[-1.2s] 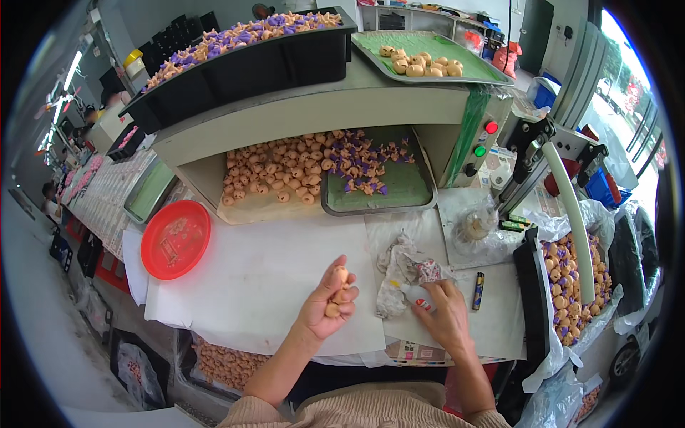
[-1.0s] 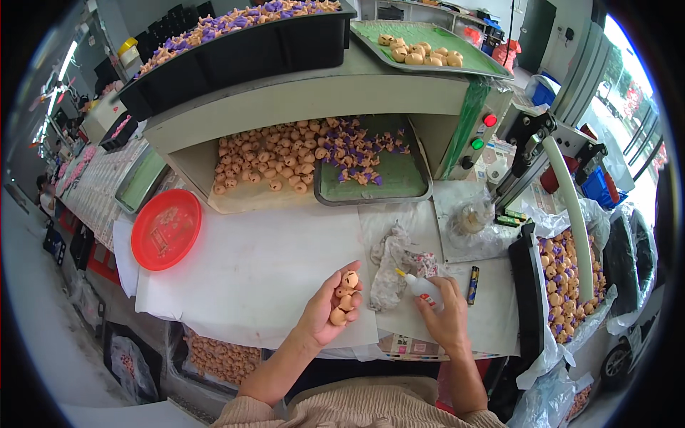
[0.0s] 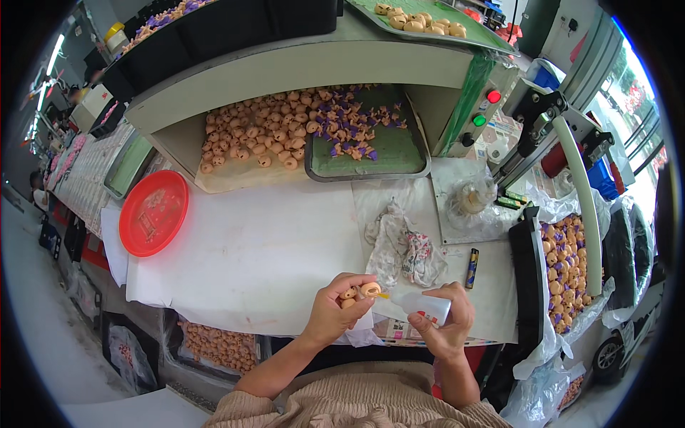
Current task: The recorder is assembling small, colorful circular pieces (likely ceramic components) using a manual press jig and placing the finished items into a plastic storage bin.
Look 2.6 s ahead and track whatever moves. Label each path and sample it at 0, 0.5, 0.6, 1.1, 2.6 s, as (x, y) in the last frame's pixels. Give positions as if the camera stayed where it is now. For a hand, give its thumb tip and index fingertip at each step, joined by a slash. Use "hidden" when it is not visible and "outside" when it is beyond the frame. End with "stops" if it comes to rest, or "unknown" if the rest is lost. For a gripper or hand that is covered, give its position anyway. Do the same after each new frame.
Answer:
white glue bottle with yellow tip: (424, 306) (423, 301) (425, 299) (428, 300) (434, 293)
right hand: (406, 316)/(427, 297) (407, 309)/(425, 294) (409, 308)/(427, 292) (414, 307)/(430, 294) (418, 300)/(434, 287)

